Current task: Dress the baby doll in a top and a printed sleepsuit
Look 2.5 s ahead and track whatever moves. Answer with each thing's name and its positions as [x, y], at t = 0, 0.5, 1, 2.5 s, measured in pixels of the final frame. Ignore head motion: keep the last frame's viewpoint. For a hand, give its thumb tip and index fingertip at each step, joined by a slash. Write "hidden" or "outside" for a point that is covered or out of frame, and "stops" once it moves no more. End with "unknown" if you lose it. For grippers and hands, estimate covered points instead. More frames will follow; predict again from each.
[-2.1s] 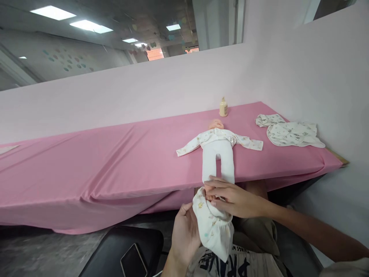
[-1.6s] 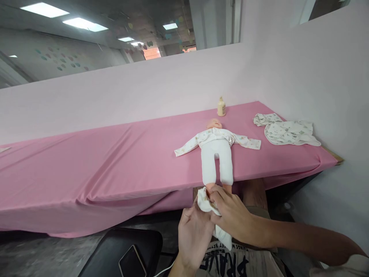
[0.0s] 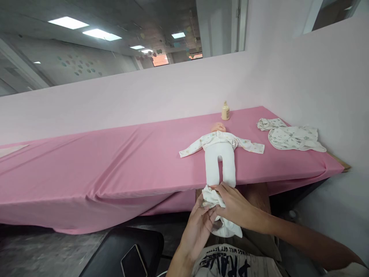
white printed baby pants: [220, 209] [216, 209] [217, 206] [210, 188]
left hand: [211, 204]/[209, 189] [215, 209]/[206, 189] [214, 199]/[198, 186] [219, 172]/[215, 166]
right hand: [221, 205]/[211, 191] [216, 200]/[209, 195] [216, 189]/[211, 188] [217, 209]/[215, 196]

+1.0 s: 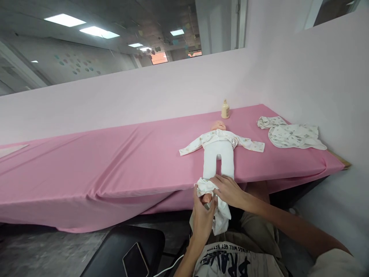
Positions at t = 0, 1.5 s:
white printed baby pants: [217, 205] [211, 187]
left hand: [214, 198]/[198, 185] [219, 171]/[215, 165]
right hand: [216, 188]/[211, 187] [218, 208]/[215, 195]

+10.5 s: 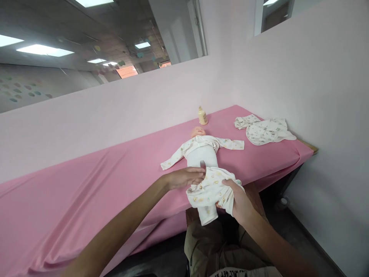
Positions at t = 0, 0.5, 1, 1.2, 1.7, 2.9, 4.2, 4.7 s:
white printed baby pants: [212, 192] [212, 199] [215, 204] [217, 205] [222, 208] [221, 192] [222, 194] [221, 197]
right hand: [218, 180]/[216, 176] [216, 188]/[213, 184] [206, 208]/[204, 203] [210, 206]/[207, 201] [232, 195]/[229, 184] [229, 181]/[223, 181] [232, 203]/[230, 196] unknown

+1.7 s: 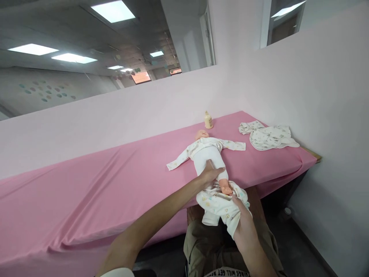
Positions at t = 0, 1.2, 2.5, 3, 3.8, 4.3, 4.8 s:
white printed baby pants: [222, 206] [221, 191] [222, 193] [221, 196] [218, 194] stops
left hand: [227, 166]/[213, 159] [221, 213]/[233, 189] [220, 185]/[224, 182] [223, 180]/[223, 180] [212, 197]/[211, 184] [201, 187]/[203, 197] [202, 195]/[202, 195]
right hand: [232, 194]/[230, 185] [230, 181]/[224, 181] [231, 201]/[230, 194] unknown

